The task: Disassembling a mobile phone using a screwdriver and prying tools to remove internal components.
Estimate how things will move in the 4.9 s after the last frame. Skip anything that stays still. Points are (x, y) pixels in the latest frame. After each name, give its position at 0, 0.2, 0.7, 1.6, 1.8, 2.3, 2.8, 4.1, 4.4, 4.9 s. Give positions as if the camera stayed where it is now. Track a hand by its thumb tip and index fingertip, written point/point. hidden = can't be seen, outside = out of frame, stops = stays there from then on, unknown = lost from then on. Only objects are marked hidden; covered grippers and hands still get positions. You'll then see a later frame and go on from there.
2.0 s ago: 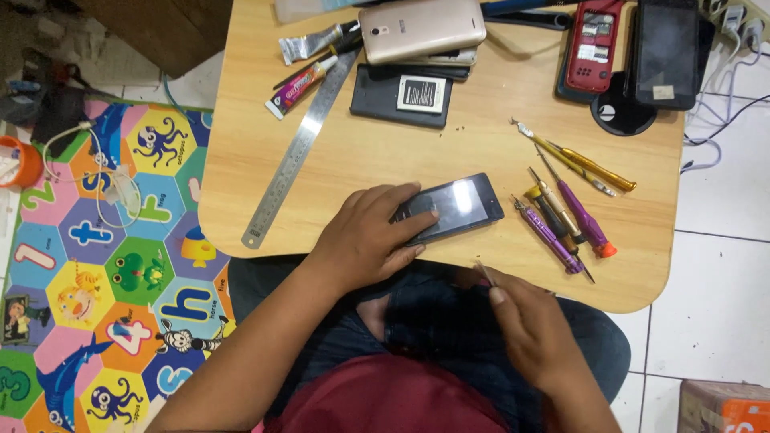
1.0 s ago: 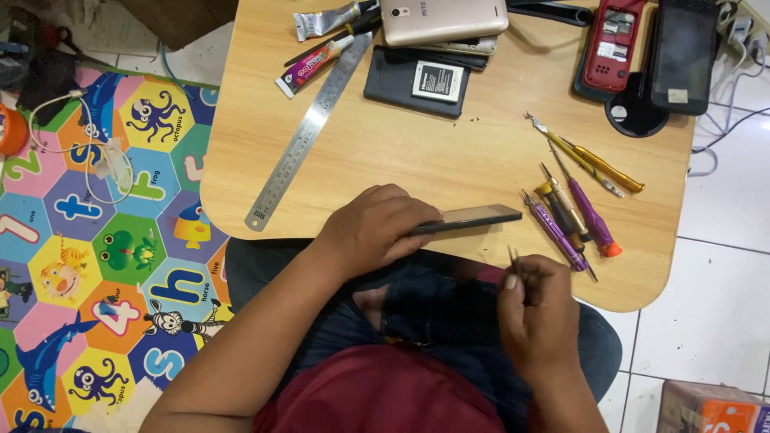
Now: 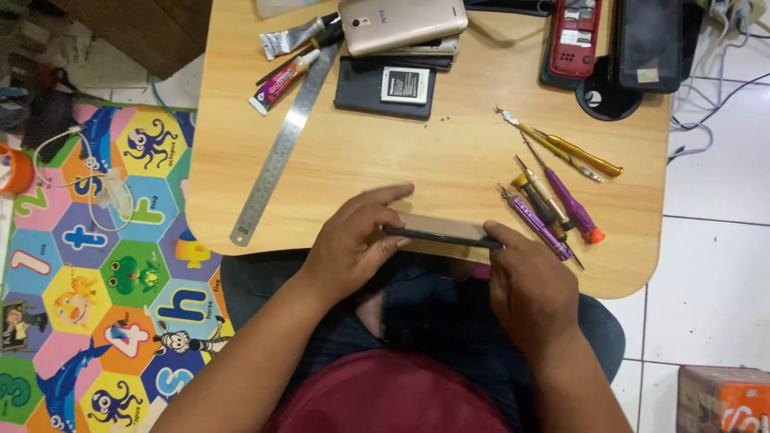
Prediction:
black smartphone with back cover off: (440, 232) (439, 220) (452, 210) (446, 220) (447, 220) (440, 220) stops
silver metal tweezers: (487, 266) (491, 253) (482, 267) (476, 253) (477, 252) (467, 253) (468, 252) (483, 264) (468, 247) (468, 240)
left hand: (413, 242)/(408, 222) (408, 235)/(404, 223) (428, 240)/(433, 209) (426, 244)/(435, 214) (426, 247)/(435, 215) (421, 248)/(432, 217) (422, 248)/(434, 218) (416, 238)/(427, 216) stops
right hand: (495, 241)/(493, 256) (484, 246)/(487, 245) (475, 282)/(482, 265) (472, 263)/(483, 267) (478, 265)/(491, 270) (465, 263)/(477, 268) (470, 263)/(479, 263) (479, 275)/(487, 263) (466, 255)/(468, 245) (468, 251)/(472, 249)

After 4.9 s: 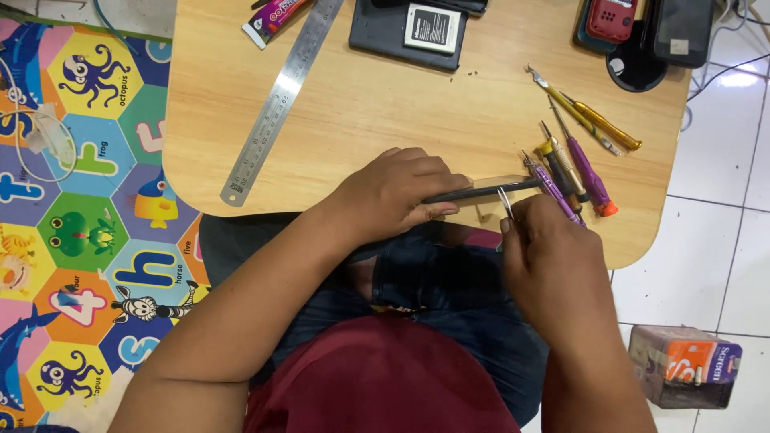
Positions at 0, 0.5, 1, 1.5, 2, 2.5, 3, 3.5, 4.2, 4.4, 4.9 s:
black smartphone with back cover off: (480, 190) (476, 191) (475, 190) (481, 189) (483, 186) (487, 188) (482, 188) (489, 189) (491, 192) (486, 191) (509, 205)
silver metal tweezers: (509, 214) (500, 208) (518, 207) (527, 223) (634, 254) (683, 225) (672, 224) (644, 232) (639, 230) (636, 233) (676, 293)
left hand: (459, 209)/(471, 183) (457, 204)/(459, 185) (454, 187)/(456, 179) (458, 204)/(469, 180) (455, 202)/(464, 180) (460, 206)/(472, 181) (456, 204)/(468, 182) (463, 207)/(474, 186) (465, 212)/(477, 189) (458, 211)/(475, 189) (465, 213)/(476, 196)
right hand: (510, 226)/(511, 223) (499, 209)/(501, 205) (519, 212)/(517, 204) (531, 232)/(527, 210) (613, 263)/(613, 215) (610, 213)/(644, 207) (610, 198)/(638, 200) (587, 213)/(615, 209) (586, 216)/(610, 210) (582, 218)/(603, 211) (615, 268)/(658, 265)

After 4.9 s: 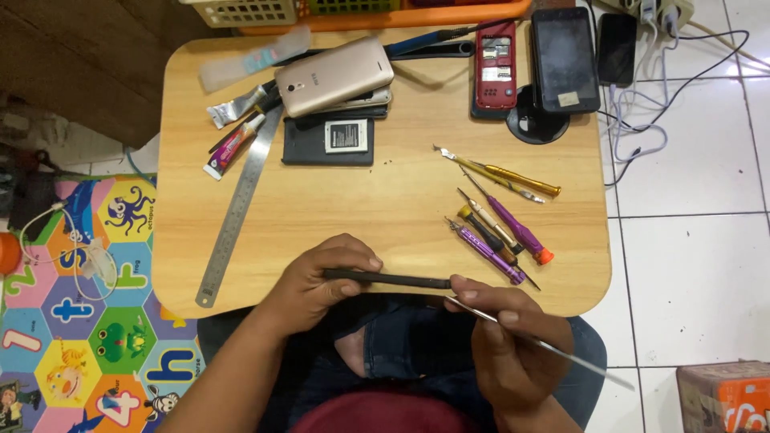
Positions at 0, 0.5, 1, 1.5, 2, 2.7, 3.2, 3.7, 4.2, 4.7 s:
black smartphone with back cover off: (387, 279) (392, 292) (413, 266) (410, 261) (415, 252) (404, 264) (389, 251) (384, 246) (389, 251) (390, 252)
silver metal tweezers: (539, 343) (546, 312) (503, 264) (492, 269) (503, 246) (493, 261) (497, 255) (522, 304) (510, 249) (465, 250)
left hand: (363, 289)/(377, 272) (340, 270)/(336, 274) (388, 287)/(400, 258) (390, 277)/(410, 255) (386, 264)/(401, 241) (374, 265)/(392, 237) (389, 284)/(393, 220) (392, 285)/(398, 218) (396, 288)/(398, 227) (402, 288)/(397, 229)
right hand: (486, 324)/(514, 317) (503, 323)/(508, 311) (455, 283)/(456, 256) (448, 277)/(443, 256) (481, 252)/(463, 239) (469, 272)/(448, 263) (484, 267)/(466, 254) (541, 309)/(506, 264) (485, 258)/(488, 241) (438, 252)/(446, 246)

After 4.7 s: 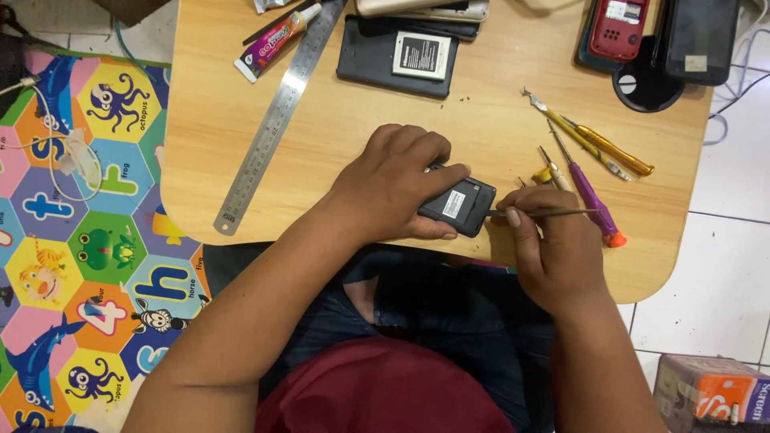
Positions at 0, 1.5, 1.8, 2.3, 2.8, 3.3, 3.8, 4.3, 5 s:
black smartphone with back cover off: (445, 198) (446, 192) (450, 189) (446, 193) (438, 192) (457, 201) (456, 199) (450, 197) (459, 188)
silver metal tweezers: (543, 213) (567, 280) (553, 286) (539, 288) (530, 269) (494, 291) (501, 318) (547, 323) (565, 294)
left hand: (451, 240)/(460, 173) (457, 232)/(459, 167) (464, 221)/(458, 167) (460, 229)/(457, 168) (408, 222)/(437, 150) (434, 236)/(426, 181) (434, 233)/(435, 169) (407, 233)/(426, 187) (407, 214)/(422, 183)
right hand: (509, 209)/(519, 204) (534, 256)/(546, 257) (524, 260)/(537, 263) (507, 259)/(523, 262) (523, 289)/(518, 246) (495, 311)/(489, 277) (519, 326)/(493, 290) (519, 307)/(525, 301) (535, 281)/(563, 277)

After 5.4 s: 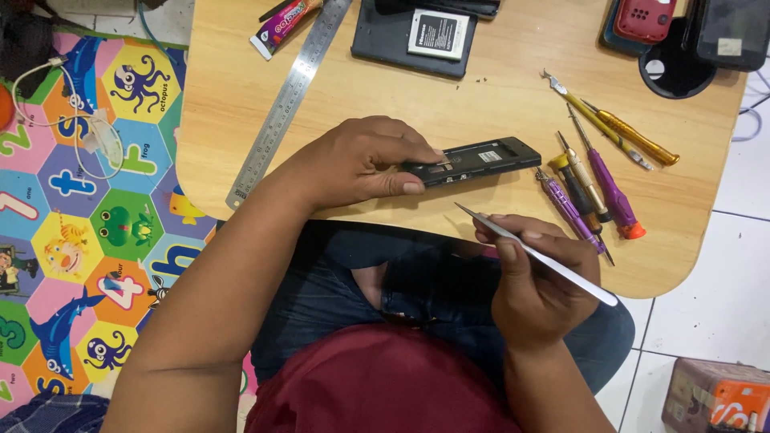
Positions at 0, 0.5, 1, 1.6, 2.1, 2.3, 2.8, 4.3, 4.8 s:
black smartphone with back cover off: (474, 162) (474, 164) (475, 164) (476, 163) (473, 162) (468, 176) (461, 176) (461, 176) (468, 214)
silver metal tweezers: (537, 254) (522, 249) (518, 249) (547, 244) (559, 237) (559, 250) (544, 289) (553, 300) (552, 333)
left hand: (421, 193)/(436, 164) (422, 199)/(435, 165) (420, 198)/(434, 165) (421, 195)/(434, 164) (417, 197)/(431, 167) (413, 220)/(433, 175) (450, 245)/(457, 210) (457, 239)/(455, 147) (441, 243)/(457, 205)
right hand: (501, 242)/(537, 239) (488, 231)/(520, 230) (484, 231)/(517, 232) (512, 222)/(547, 225) (530, 220)/(564, 223) (528, 226)/(560, 232) (506, 277)/(534, 272) (528, 294)/(539, 292) (534, 317)/(552, 315)

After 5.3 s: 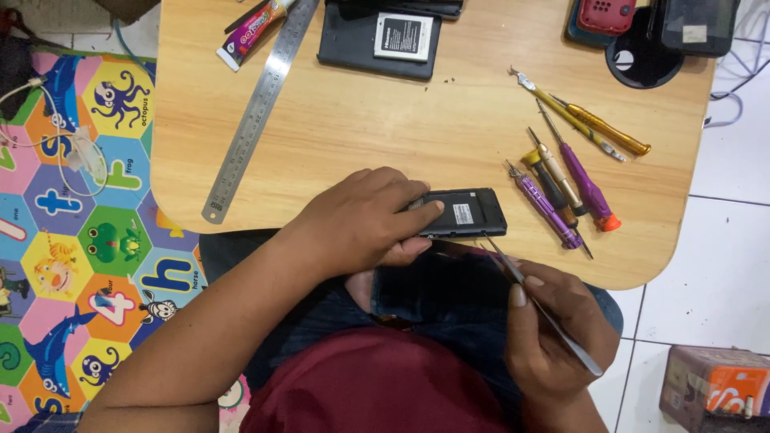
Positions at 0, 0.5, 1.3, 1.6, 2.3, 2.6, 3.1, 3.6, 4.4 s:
silver metal tweezers: (543, 308) (532, 258) (511, 282) (505, 303) (539, 256) (523, 252) (491, 309) (554, 307) (521, 275)
left hand: (422, 245)/(435, 208) (429, 252)/(434, 205) (442, 246)/(434, 212) (447, 247)/(436, 213) (448, 244)/(441, 214) (442, 242)/(436, 212) (447, 245)/(436, 213) (450, 247)/(434, 215) (441, 251)/(428, 217)
right hand: (520, 289)/(534, 288) (508, 265)/(506, 254) (489, 264)/(493, 258) (488, 269)/(492, 271) (507, 248)/(508, 253) (493, 247)/(496, 249) (478, 275)/(481, 277) (504, 279)/(510, 272) (478, 259)/(477, 250)

